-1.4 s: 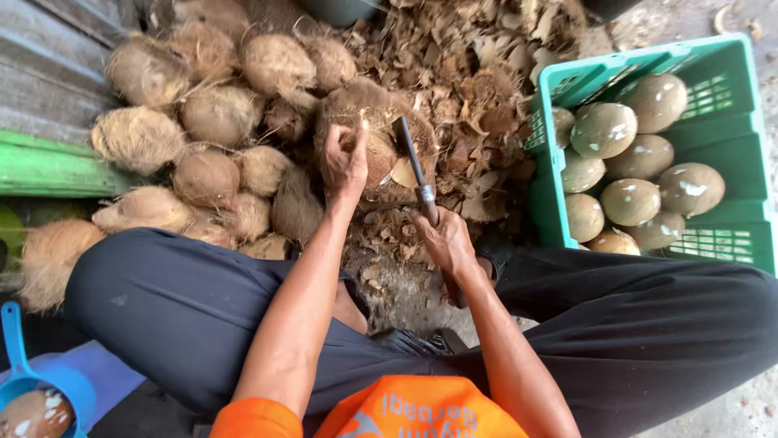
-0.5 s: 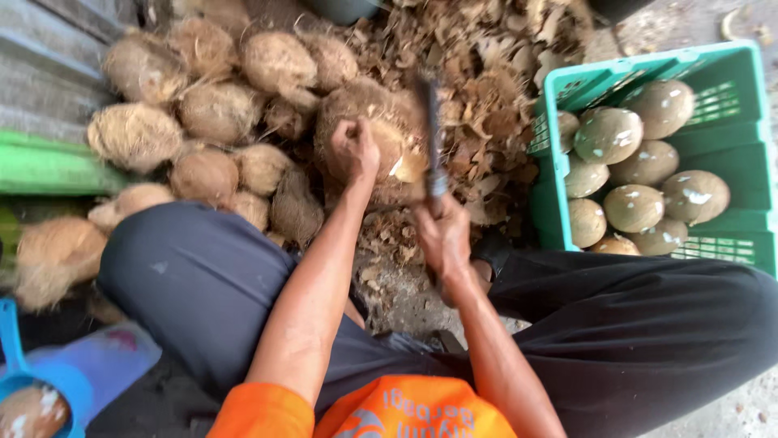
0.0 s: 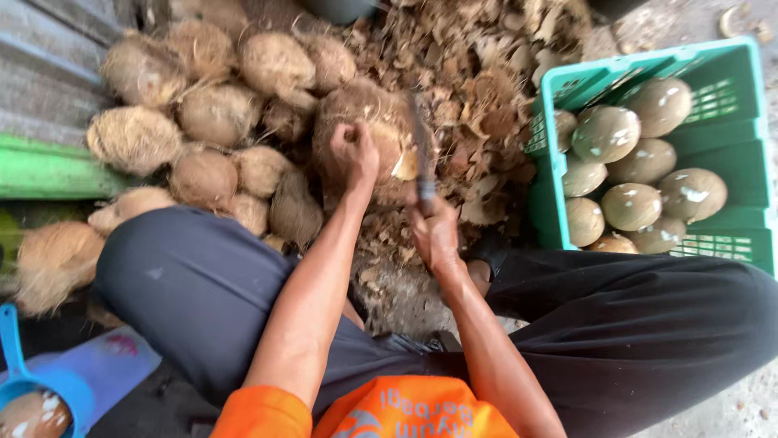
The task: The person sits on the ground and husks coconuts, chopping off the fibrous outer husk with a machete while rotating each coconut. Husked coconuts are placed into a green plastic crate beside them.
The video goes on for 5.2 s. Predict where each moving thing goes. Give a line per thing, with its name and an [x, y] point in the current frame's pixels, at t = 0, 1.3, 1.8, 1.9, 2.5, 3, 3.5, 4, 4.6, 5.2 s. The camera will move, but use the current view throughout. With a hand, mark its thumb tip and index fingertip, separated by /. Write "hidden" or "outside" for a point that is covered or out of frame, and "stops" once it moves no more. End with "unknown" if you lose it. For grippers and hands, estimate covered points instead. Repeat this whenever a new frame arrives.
machete with wooden handle: [425, 189] [462, 195] [451, 198] [464, 187] [461, 189] [433, 194] [444, 222] [437, 200] [456, 170] [451, 227]
coconut: [374, 148] [401, 159] [399, 160] [396, 160] [385, 161] [386, 153] [385, 183] [385, 165] [387, 154] [402, 189]
left hand: [362, 118]/[361, 135] [414, 137]/[383, 142] [394, 128]/[386, 144] [389, 132]/[381, 147] [374, 140]/[374, 150] [379, 128]/[373, 142] [370, 155]/[374, 169] [379, 137]/[376, 152] [376, 129]/[374, 143] [390, 168]/[390, 161]
right hand: [411, 197]/[411, 209] [448, 216]/[459, 220] [441, 213]/[447, 226] [443, 210]/[446, 225] [432, 210]/[435, 224] [419, 216]/[424, 229] [426, 242]/[436, 258] [422, 223]/[425, 235] [434, 202]/[436, 214] [441, 255]/[449, 264]

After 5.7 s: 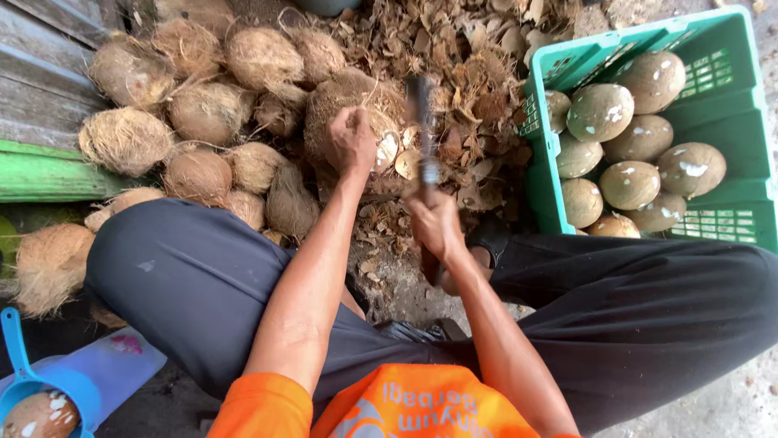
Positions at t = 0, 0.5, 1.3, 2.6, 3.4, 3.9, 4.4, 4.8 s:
machete with wooden handle: [429, 172] [415, 156] [417, 148] [448, 152] [433, 158] [461, 142] [456, 150] [451, 140]
coconut: [371, 140] [367, 129] [371, 122] [384, 123] [388, 120] [388, 126] [402, 121] [397, 119]
left hand: [362, 109]/[362, 120] [363, 98]/[364, 114] [362, 91]/[361, 106] [380, 90]/[378, 100] [382, 86]/[380, 99] [396, 106]/[364, 94] [401, 83]/[399, 87] [391, 83]/[388, 89]
right hand: [409, 190]/[413, 211] [401, 186]/[405, 202] [407, 176]/[410, 190] [421, 161]/[429, 188] [418, 185]/[421, 193] [444, 163]/[445, 172] [442, 167]/[449, 184] [431, 160]/[437, 177]

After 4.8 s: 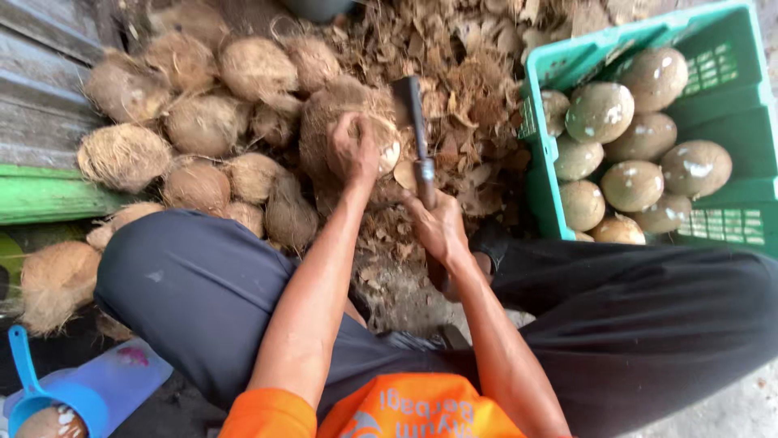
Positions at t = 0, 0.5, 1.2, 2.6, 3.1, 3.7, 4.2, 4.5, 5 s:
machete with wooden handle: [425, 170] [434, 164] [435, 173] [426, 172] [410, 180] [405, 182] [401, 185] [431, 169] [429, 163]
coconut: [373, 145] [370, 142] [370, 150] [365, 143] [358, 143] [355, 146] [357, 144] stops
left hand: [364, 110]/[363, 114] [361, 112]/[359, 117] [380, 128]/[353, 120] [348, 113]/[355, 122] [340, 110]/[354, 126] [338, 108]/[348, 128] [340, 108]/[352, 125] [343, 118]/[353, 130] [334, 121]/[348, 130]
right hand: [406, 192]/[413, 210] [410, 186]/[411, 189] [419, 199]/[428, 219] [400, 187]/[404, 203] [399, 206]/[400, 220] [389, 204]/[393, 218] [386, 202]/[394, 219] [402, 196]/[406, 210] [404, 193]/[399, 206]

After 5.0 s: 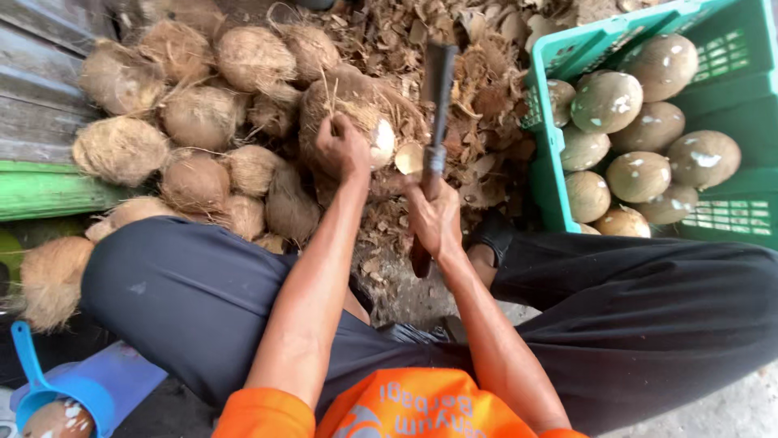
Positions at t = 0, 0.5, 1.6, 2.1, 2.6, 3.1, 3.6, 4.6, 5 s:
machete with wooden handle: [434, 159] [433, 170] [428, 166] [408, 180] [408, 178] [401, 179] [425, 164] [394, 176] [396, 180]
coconut: [366, 137] [357, 144] [358, 140] [358, 142] [358, 143] [348, 143] [361, 143] [348, 145] [349, 145]
left hand: [337, 115]/[351, 124] [331, 112]/[334, 127] [347, 105]/[346, 114] [347, 107]/[349, 119] [353, 103]/[348, 114] [336, 102]/[336, 106] [349, 112]/[353, 124] [334, 117]/[343, 132] [333, 110]/[339, 117]
right hand: [409, 190]/[404, 202] [418, 200]/[424, 200] [403, 188]/[404, 198] [392, 184]/[389, 193] [400, 201]/[402, 211] [388, 199]/[393, 207] [400, 187]/[408, 209] [379, 195]/[386, 213] [383, 199]/[389, 210]

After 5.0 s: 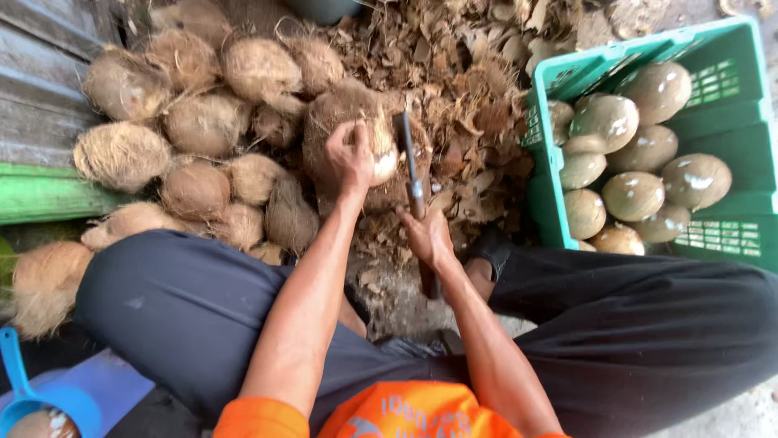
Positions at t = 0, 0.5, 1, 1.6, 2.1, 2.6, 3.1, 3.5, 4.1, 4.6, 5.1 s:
machete with wooden handle: [416, 190] [410, 195] [422, 175] [430, 174] [428, 183] [437, 177] [429, 185] [427, 180] [439, 169] [446, 167] [413, 190]
coconut: [371, 153] [370, 155] [369, 152] [373, 152] [366, 153] [381, 149] [387, 151] [386, 149] [382, 149] [379, 152] [372, 153]
left hand: [358, 119]/[361, 126] [352, 123]/[355, 130] [364, 125]/[361, 131] [360, 125]/[358, 136] [368, 132]/[334, 134] [371, 113]/[373, 131] [380, 111]/[385, 127] [377, 117]/[380, 129] [366, 113]/[374, 124] [359, 116]/[365, 128] [393, 131]/[359, 119]
right hand: [402, 207]/[408, 219] [397, 218]/[404, 234] [403, 197]/[409, 210] [410, 194]/[411, 207] [419, 208]/[425, 218] [420, 197]/[430, 217] [422, 203]/[422, 212] [416, 197]/[421, 217] [421, 192]/[425, 208] [425, 189]/[429, 208] [400, 212]/[405, 224]

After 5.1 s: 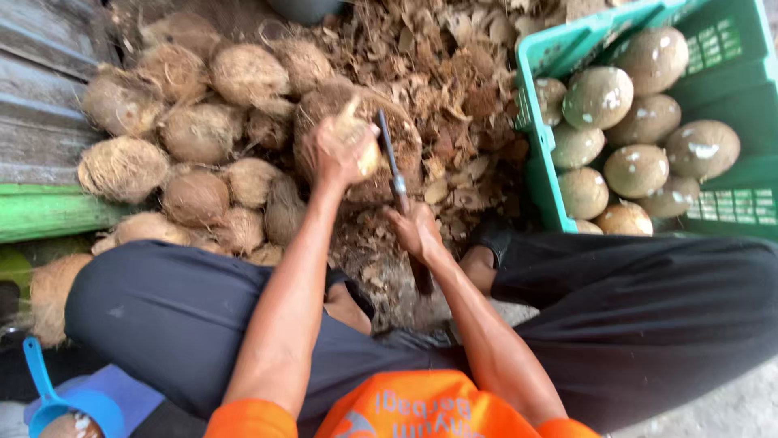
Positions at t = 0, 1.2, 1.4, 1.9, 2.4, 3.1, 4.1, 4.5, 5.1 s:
machete with wooden handle: [399, 185] [423, 166] [405, 184] [399, 185] [437, 158] [408, 176] [421, 168] [424, 167] [400, 176]
left hand: [372, 126]/[338, 116] [337, 127]/[336, 140] [332, 127]/[331, 136] [329, 132]/[327, 139] [339, 118]/[334, 132] [339, 108]/[347, 129] [344, 114]/[347, 128] [350, 110]/[347, 129] [343, 118]/[330, 135]
right hand: [386, 209]/[393, 221] [407, 198]/[407, 208] [389, 200]/[390, 211] [388, 205]/[391, 213] [419, 180]/[428, 192] [403, 193]/[405, 204] [403, 182]/[410, 194] [398, 180]/[409, 202] [387, 198]/[395, 211]

